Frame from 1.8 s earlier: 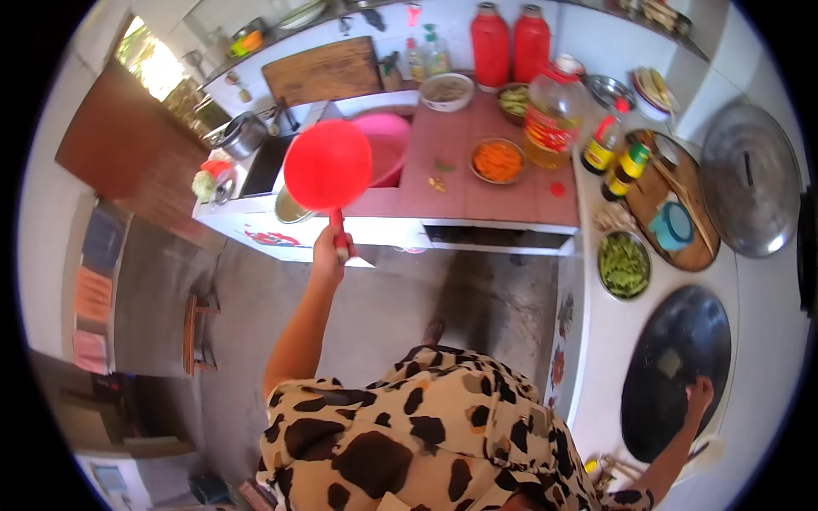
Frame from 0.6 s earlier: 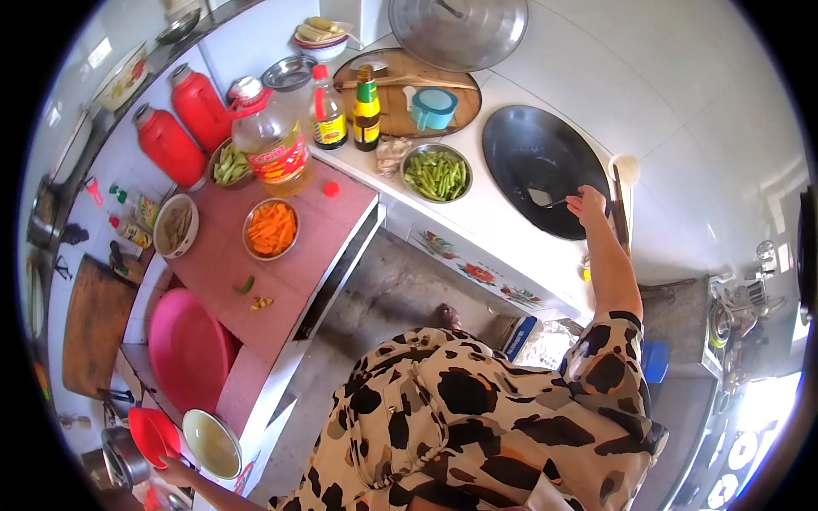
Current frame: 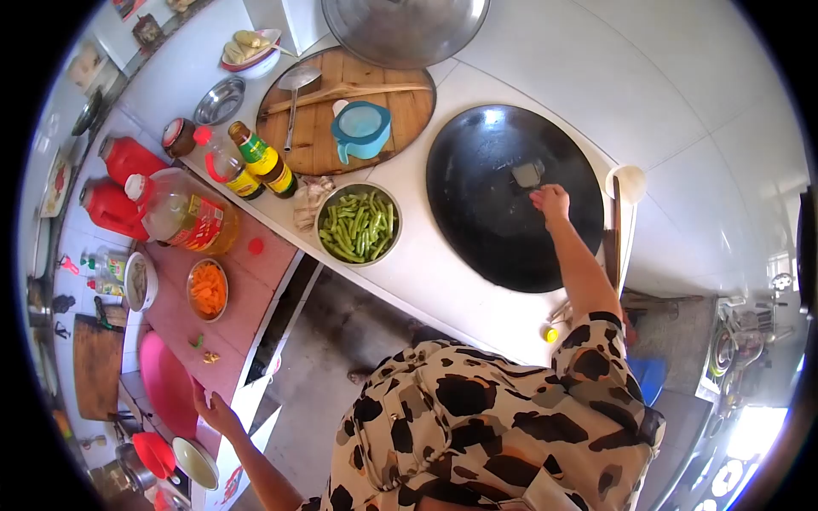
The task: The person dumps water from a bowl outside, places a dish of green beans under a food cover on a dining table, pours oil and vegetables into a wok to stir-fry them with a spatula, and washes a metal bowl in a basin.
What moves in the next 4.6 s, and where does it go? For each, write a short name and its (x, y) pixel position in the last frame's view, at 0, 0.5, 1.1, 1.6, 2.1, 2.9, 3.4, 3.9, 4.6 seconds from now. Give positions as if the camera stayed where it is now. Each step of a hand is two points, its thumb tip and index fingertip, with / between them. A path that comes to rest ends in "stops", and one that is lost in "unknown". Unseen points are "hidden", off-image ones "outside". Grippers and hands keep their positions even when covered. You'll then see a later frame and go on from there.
metal spatula: (532, 181) (556, 200) (513, 211) (526, 291) (532, 298) stops
white ladle with wooden handle: (625, 185) (625, 185) (625, 185) (625, 185) (625, 185) (622, 169) (564, 158) (543, 165) (482, 234)
left hand: (211, 395)/(196, 386) (241, 350)/(228, 335) (259, 349)/(252, 332) (286, 305)/(285, 289) (326, 311)/(324, 295) (365, 355)/(361, 340) (367, 351)/(366, 334) (365, 379)/(361, 367) (352, 388)/(348, 374)
right hand: (545, 186)/(540, 187) (585, 181)/(582, 188) (562, 212)/(557, 211) (529, 375)/(532, 353) (606, 303)/(611, 293) (628, 224)/(629, 217) (605, 194)/(608, 193) (551, 223)/(549, 216) (565, 267)/(571, 261)

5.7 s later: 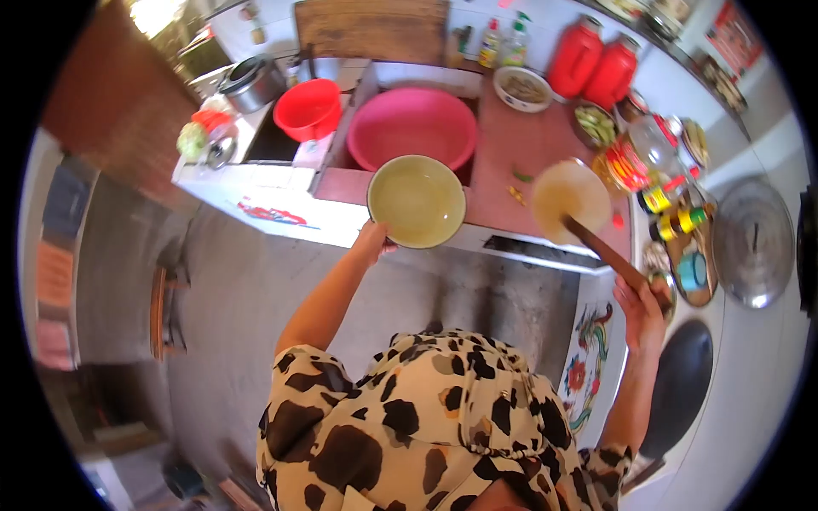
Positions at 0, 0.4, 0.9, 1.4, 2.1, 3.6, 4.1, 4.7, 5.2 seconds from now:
white ladle with wooden handle: (570, 203) (616, 264) (688, 375) (699, 397) (685, 394) (698, 399) (696, 388) (704, 406) (684, 462)
pale yellow enamel bowl: (417, 202) (563, 275) (644, 375) (653, 389) (656, 383) (655, 384) (657, 386) (652, 389) (649, 385)
left hand: (390, 227)/(394, 221) (534, 273)/(538, 272) (630, 365)/(627, 367) (637, 383)/(635, 380) (634, 382)/(631, 377) (633, 383)/(628, 380) (636, 385)/(632, 382) (636, 385)/(629, 384) (625, 384)/(622, 383)
right hand: (646, 286)/(652, 285) (659, 350)/(670, 353) (667, 441)/(671, 443) (655, 462)/(659, 465) (655, 418)/(661, 414) (673, 420)/(678, 416) (678, 437)/(682, 441) (657, 465)/(662, 468) (663, 492)/(661, 492)

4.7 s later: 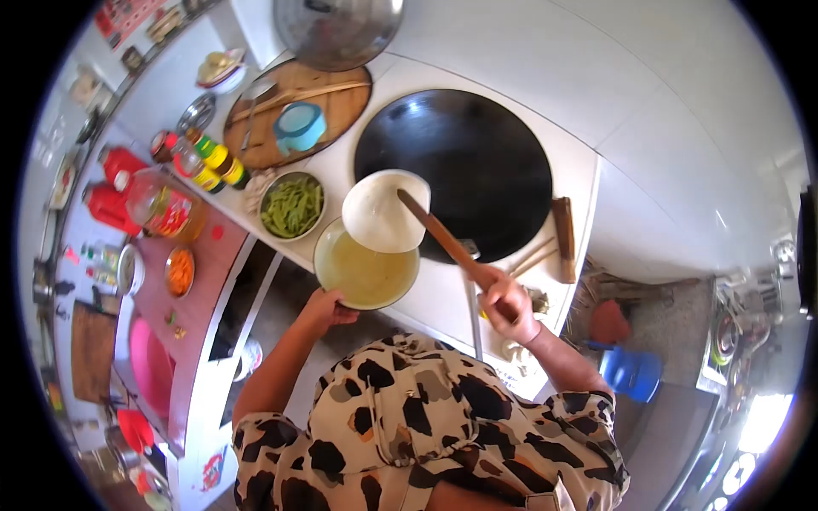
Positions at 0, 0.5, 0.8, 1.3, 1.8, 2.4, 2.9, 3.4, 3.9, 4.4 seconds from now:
white ladle with wooden handle: (386, 211) (583, 167) (579, 168) (546, 166) hidden hidden hidden hidden hidden hidden
pale yellow enamel bowl: (366, 266) (364, 266) (346, 279) (301, 333) (259, 482) outside outside outside (145, 510) (118, 473)
left hand: (346, 292)/(353, 291) (346, 302)/(353, 297) (329, 319)/(335, 309) (300, 378)/(307, 366) (275, 508)/(279, 496) outside outside outside outside outside
right hand: (484, 299)/(489, 299) (613, 214)/(612, 214) (599, 239)/(599, 242) (540, 214)/(539, 213) (264, 466)/(262, 456) outside outside outside (144, 509)/(141, 504) (118, 475)/(117, 471)

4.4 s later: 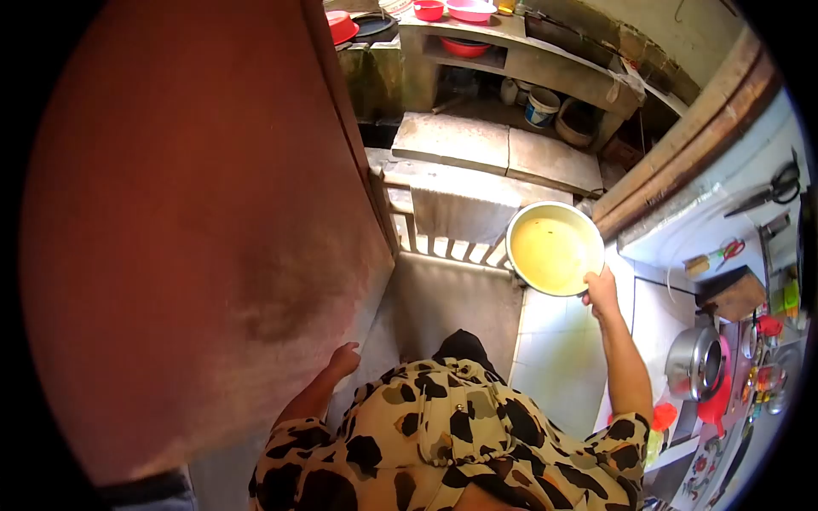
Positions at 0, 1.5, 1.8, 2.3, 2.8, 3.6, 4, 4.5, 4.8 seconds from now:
pale yellow enamel bowl: (555, 249) (460, 145) (377, 284) (308, 476) outside outside outside (703, 478) (735, 415)
left hand: (356, 357)/(355, 346) (384, 364)/(380, 355) (420, 445)/(411, 439) (418, 497)/(410, 495) (491, 505)/(494, 498) outside (578, 498)/(578, 495) (658, 477)/(658, 473) (675, 453)/(674, 449)
right hand: (588, 277)/(586, 266) (495, 152)/(494, 154) (409, 260)/(405, 261) (300, 446)/(298, 445) outside outside outside (691, 491)/(690, 490) (727, 429)/(726, 427)

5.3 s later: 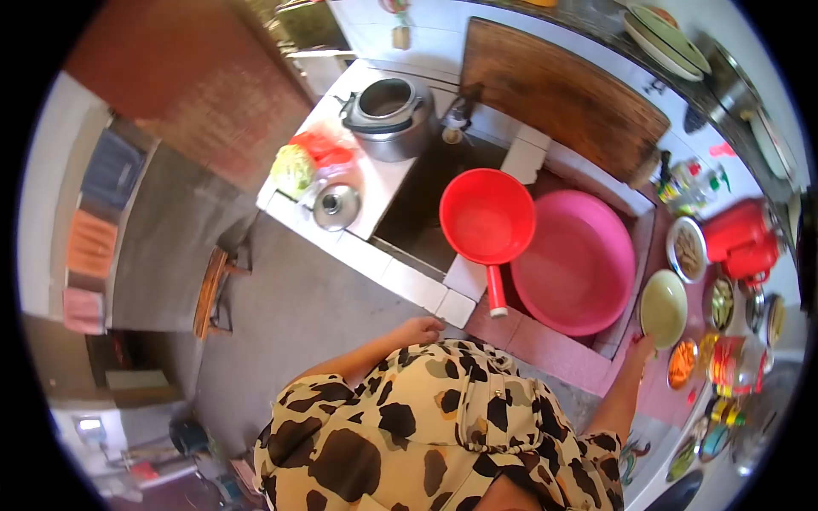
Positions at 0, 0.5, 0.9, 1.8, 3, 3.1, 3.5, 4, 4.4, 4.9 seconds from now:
metal bowl of green beans: (683, 459) (683, 459) (683, 459) (683, 459) (667, 472) (651, 487) outside outside outside (181, 456)
left hand: (436, 335)/(440, 329) (444, 338)/(447, 335) (458, 372)/(462, 371) (550, 475)/(545, 471) (676, 457)/(675, 454) (665, 470)/(666, 467) outside outside outside (186, 471)/(183, 468)
right hand: (651, 331)/(649, 330) (608, 362)/(605, 364) (565, 436)/(554, 442) outside outside outside outside outside (221, 491)/(221, 491) (175, 437)/(175, 437)

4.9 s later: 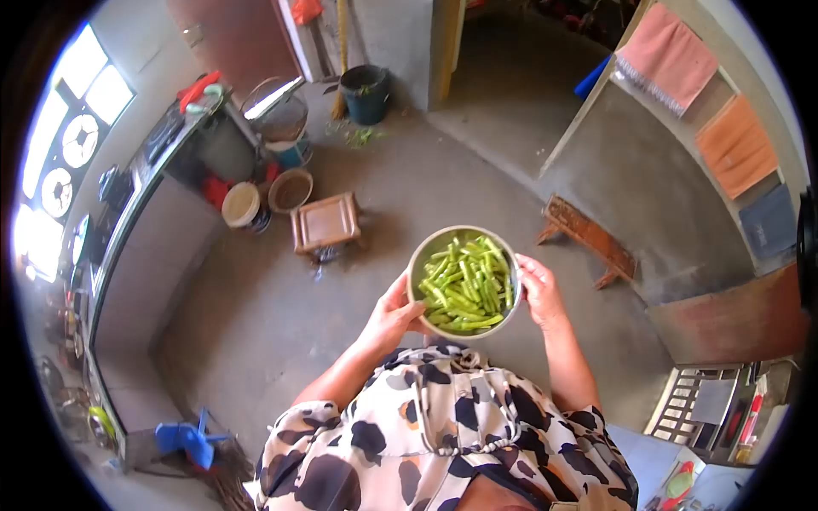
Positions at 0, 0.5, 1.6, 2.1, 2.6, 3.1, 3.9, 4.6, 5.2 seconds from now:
metal bowl of green beans: (465, 282) (479, 99) (552, 24) (583, 17) (595, 12) (614, 14) (646, 38) (661, 59) (660, 54)
left hand: (425, 305)/(422, 269) (452, 101)/(453, 88) (538, 20)/(535, 20) (572, 11)/(571, 12) (585, 8)/(584, 8) (604, 10)/(605, 11) (639, 35)/(639, 35) (654, 54)/(655, 56) (654, 52)/(653, 51)
right hand: (516, 274)/(508, 260) (518, 111)/(513, 108) (570, 35)/(567, 34) (598, 29)/(596, 30) (608, 22)/(606, 22) (625, 23)/(623, 23) (656, 46)/(654, 47) (669, 68)/(669, 70) (670, 66)/(670, 68)

